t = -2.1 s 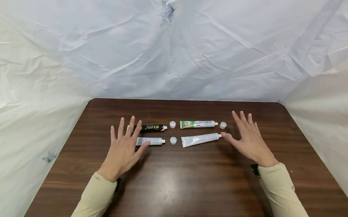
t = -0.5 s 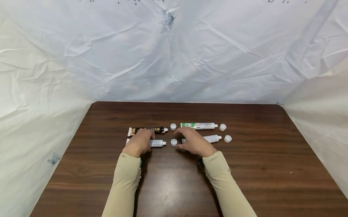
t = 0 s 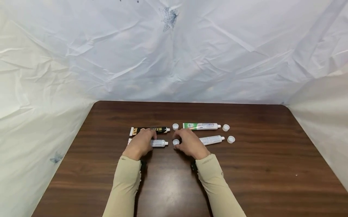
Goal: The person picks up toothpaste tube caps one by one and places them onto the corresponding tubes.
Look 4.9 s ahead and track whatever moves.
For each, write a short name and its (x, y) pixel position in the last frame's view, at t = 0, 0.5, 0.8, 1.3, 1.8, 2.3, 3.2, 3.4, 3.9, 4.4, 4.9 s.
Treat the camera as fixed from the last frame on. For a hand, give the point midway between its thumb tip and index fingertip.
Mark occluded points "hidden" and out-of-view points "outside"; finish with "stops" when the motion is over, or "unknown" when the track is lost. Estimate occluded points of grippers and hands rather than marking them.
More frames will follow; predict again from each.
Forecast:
white toothpaste cap: (176, 142) (176, 142) (176, 141) (175, 140) (172, 140) (171, 140) stops
right hand: (174, 145) (174, 145) (174, 144) (172, 142) (169, 143) (167, 142) stops

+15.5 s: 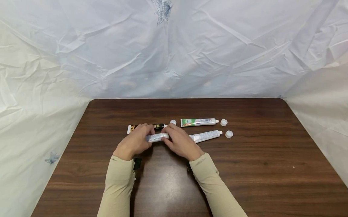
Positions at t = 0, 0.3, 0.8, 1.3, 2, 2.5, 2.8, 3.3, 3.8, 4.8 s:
white toothpaste cap: (166, 136) (166, 137) (166, 137) (165, 138) (163, 142) stops
left hand: (151, 141) (150, 141) (151, 142) (150, 142) (151, 145) (161, 127) (159, 126) (154, 130) stops
right hand: (161, 138) (161, 139) (162, 139) (161, 140) (164, 134) (168, 122) (169, 120) (172, 125) (173, 125) (168, 127)

